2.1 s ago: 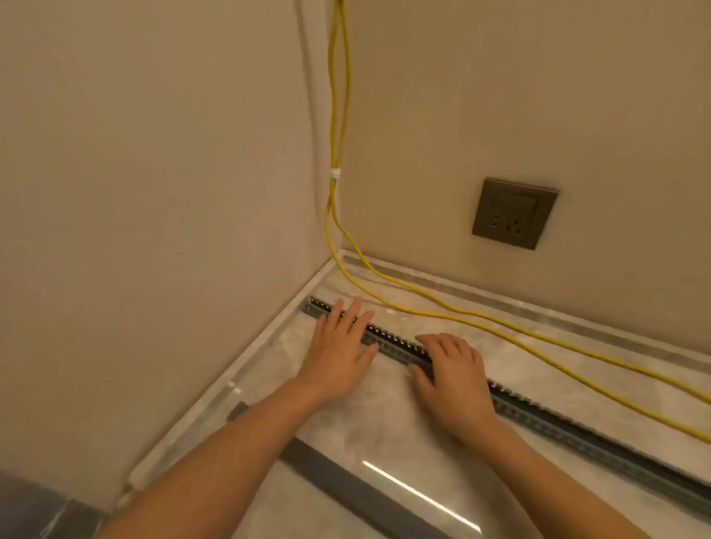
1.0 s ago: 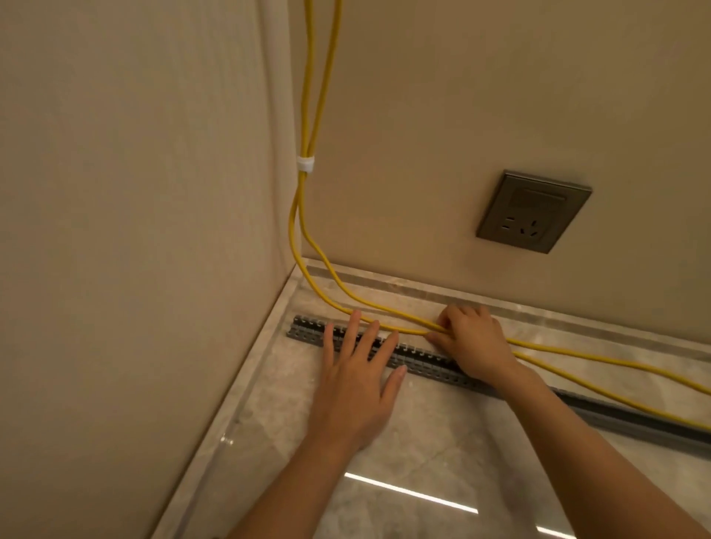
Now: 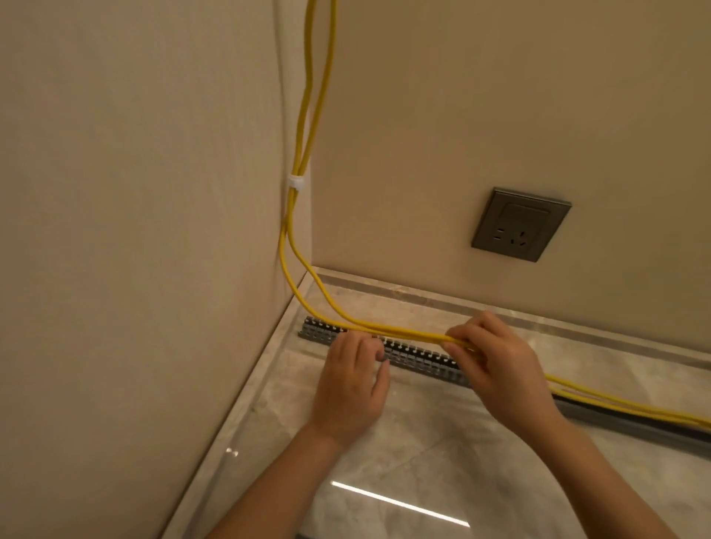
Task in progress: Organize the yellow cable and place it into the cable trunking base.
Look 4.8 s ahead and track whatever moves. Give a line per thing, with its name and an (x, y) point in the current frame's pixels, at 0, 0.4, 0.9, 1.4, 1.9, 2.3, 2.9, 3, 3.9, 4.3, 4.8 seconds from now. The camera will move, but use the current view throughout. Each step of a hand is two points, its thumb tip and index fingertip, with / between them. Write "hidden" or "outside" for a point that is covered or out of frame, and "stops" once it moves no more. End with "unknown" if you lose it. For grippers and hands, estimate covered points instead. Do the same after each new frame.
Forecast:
yellow cable: (439, 338) (427, 342) (439, 360) (437, 366) (465, 297) (455, 313) (417, 367) (407, 366) (462, 380) (496, 388) (498, 392)
left hand: (386, 359)/(383, 348) (373, 336)/(334, 335) (347, 332)/(316, 339) (345, 347)/(339, 341) (360, 273)/(362, 264) (344, 300)/(341, 294) (330, 338)/(320, 322) (332, 343)/(316, 325) (471, 398)/(449, 359) (478, 395)/(448, 354) (476, 394)/(449, 353)
right hand: (445, 341)/(445, 339) (437, 363)/(441, 342) (458, 381)/(456, 359) (454, 388)/(456, 371) (527, 320)/(525, 317) (481, 323)/(481, 320) (437, 374)/(432, 354) (430, 384)/(422, 357) (497, 362)/(478, 349) (566, 395)/(566, 383) (581, 403)/(590, 401)

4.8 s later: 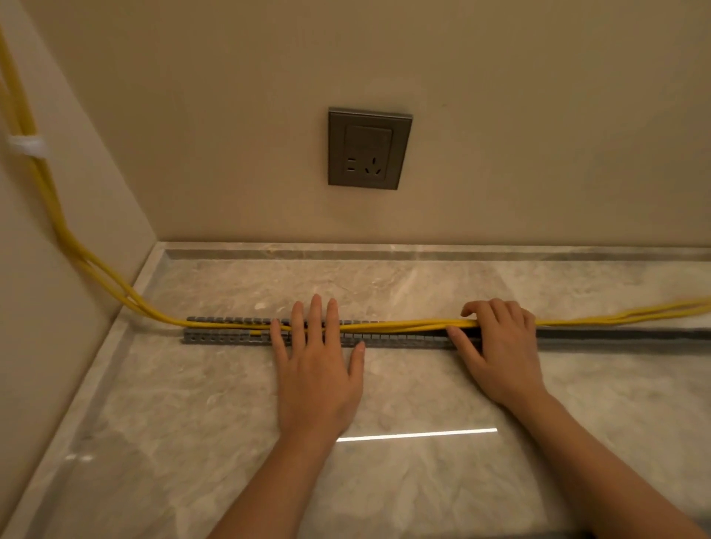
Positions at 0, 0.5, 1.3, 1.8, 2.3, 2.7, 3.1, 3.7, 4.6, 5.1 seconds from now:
yellow cable: (394, 327) (387, 329) (402, 332) (411, 336) (406, 334) (487, 328) (503, 330) (503, 332) (497, 334) (484, 335)
left hand: (357, 341)/(329, 305) (358, 341)/(329, 303) (360, 340)/(332, 304) (468, 350)/(441, 306) (478, 348)/(444, 305) (475, 343)/(446, 304) (475, 343)/(445, 306) (473, 344)/(444, 307) (487, 344)/(447, 305) (480, 344)/(443, 311)
right hand: (453, 322)/(464, 317) (450, 338)/(439, 320) (451, 328)/(454, 328) (470, 326)/(460, 335) (470, 327)/(457, 332) (569, 320)/(566, 316) (585, 317)/(598, 324) (578, 347)/(563, 321) (555, 346)/(537, 322) (531, 364)/(514, 314)

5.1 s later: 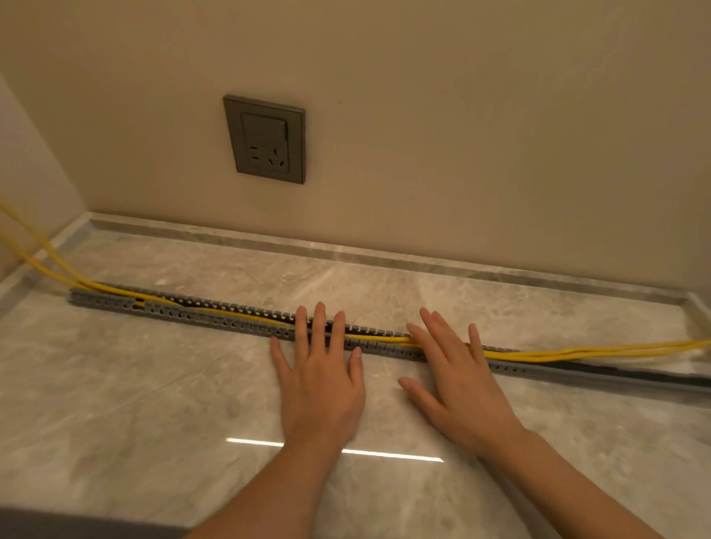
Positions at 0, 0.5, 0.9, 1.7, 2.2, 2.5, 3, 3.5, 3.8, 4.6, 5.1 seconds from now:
yellow cable: (367, 338) (367, 340) (411, 344) (439, 347) (530, 358) (564, 358) (575, 355) (587, 370) (585, 369) (602, 375) (551, 366)
left hand: (355, 345)/(339, 311) (356, 347)/(340, 312) (356, 349)/(339, 313) (357, 344)/(340, 305) (522, 350)/(511, 300) (571, 365)/(523, 319) (580, 366)/(523, 320) (576, 366)/(523, 319) (575, 367)/(527, 316) (611, 371)/(571, 348) (633, 369)/(588, 359)
right hand: (400, 372)/(406, 323) (374, 384)/(385, 319) (423, 367)/(450, 314) (490, 369)/(504, 316) (530, 378)/(522, 321) (603, 346)/(579, 328) (635, 322)/(653, 337) (668, 351)/(686, 358) (643, 366)/(624, 356) (636, 380)/(597, 355) (674, 373)/(635, 356)

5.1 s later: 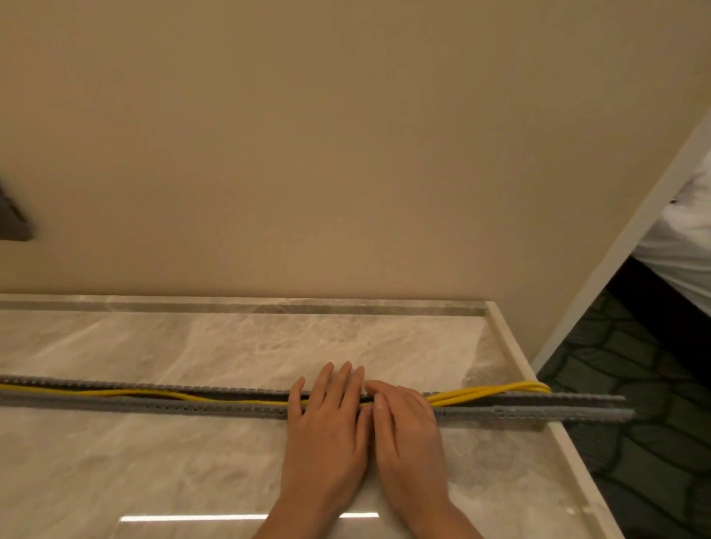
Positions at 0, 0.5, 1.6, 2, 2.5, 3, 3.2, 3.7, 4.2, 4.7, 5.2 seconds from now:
yellow cable: (267, 402) (374, 402) (409, 397) (412, 396) (415, 394) (413, 394) (408, 395) (407, 391) (400, 389) stops
left hand: (363, 394)/(359, 387) (366, 399)/(353, 390) (412, 399)/(390, 382) (417, 398)/(392, 377) (418, 399)/(393, 376) (417, 398)/(393, 378) (417, 398)/(393, 377) (414, 396)/(393, 378) (409, 394)/(389, 376) (408, 396)/(385, 375) (407, 393)/(384, 373)
right hand: (381, 396)/(364, 380) (598, 301)/(528, 340) (691, 348)/(595, 360) (692, 387)/(598, 381) (610, 397)/(616, 394) (556, 398)/(552, 353) (532, 432)/(523, 356) (500, 429)/(512, 350) (458, 446)/(459, 361) (497, 448)/(495, 391) (454, 435)/(452, 363)

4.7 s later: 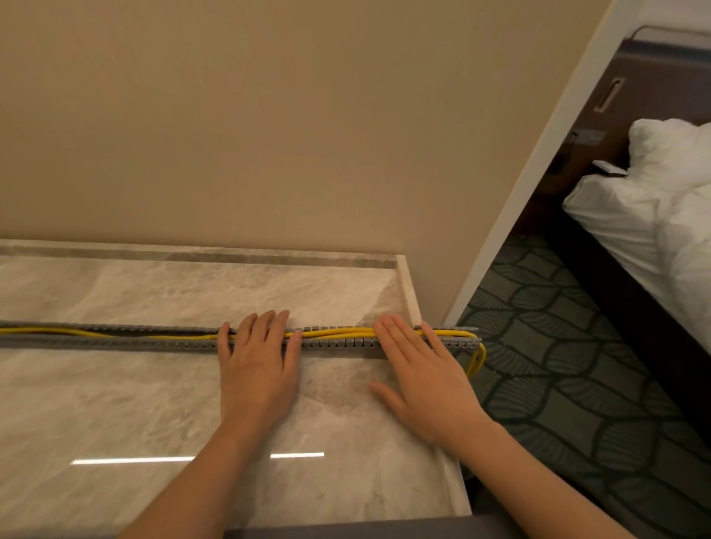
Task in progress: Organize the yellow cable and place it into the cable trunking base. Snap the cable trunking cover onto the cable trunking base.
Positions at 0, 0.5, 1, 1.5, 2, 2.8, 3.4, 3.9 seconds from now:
yellow cable: (317, 333) (314, 335) (319, 339) (320, 339) outside stops
flat gray cable trunking cover: (378, 530) (378, 530) (378, 530) (378, 530) (378, 530) (378, 530) (378, 530) outside
left hand: (294, 333)/(285, 318) (293, 330)/(284, 316) (293, 330)/(286, 321) (293, 330)/(285, 318) (287, 342)/(278, 304) outside outside outside
right hand: (366, 376)/(381, 331) (325, 364)/(340, 304) (315, 372)/(330, 301) (404, 352)/(420, 298) (390, 350)/(413, 299) outside outside outside

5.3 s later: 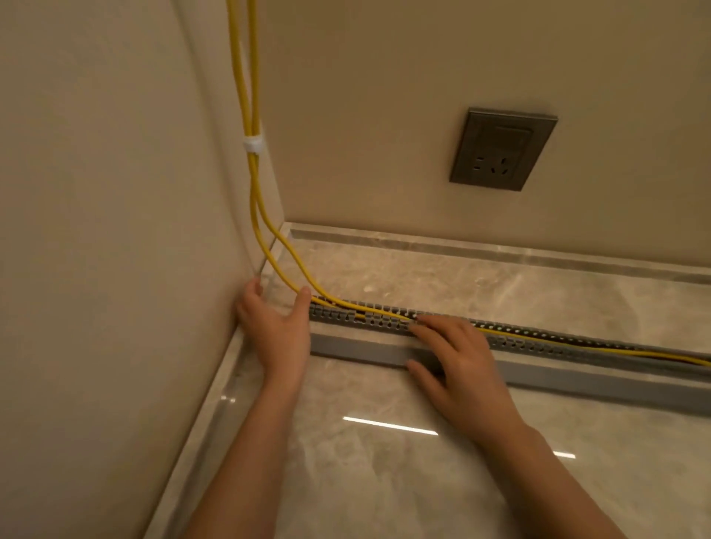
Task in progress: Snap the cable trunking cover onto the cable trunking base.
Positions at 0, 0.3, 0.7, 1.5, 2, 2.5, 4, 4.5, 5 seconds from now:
slotted gray cable trunking base: (522, 343) (508, 337) (500, 322) (517, 318) (541, 326) (501, 330) (524, 334) (551, 329) (567, 339)
flat gray cable trunking cover: (533, 377) (533, 377) (533, 377) (533, 381) (597, 422) (612, 309) (503, 331) (518, 333) (512, 335)
left hand: (306, 290)/(264, 279) (314, 259)/(309, 271) (303, 273)/(310, 277) (299, 274)/(305, 278) (295, 280)/(319, 283) (294, 295)/(304, 284) (309, 267)/(308, 277) (312, 308)/(308, 286) (315, 302)/(309, 288)
right hand: (411, 360)/(410, 327) (363, 325)/(370, 293) (365, 308)/(371, 286) (394, 369)/(420, 357) (385, 391)/(408, 372) (390, 309)/(400, 270) (326, 292)/(319, 270) (329, 285)/(319, 284) (327, 287)/(312, 285)

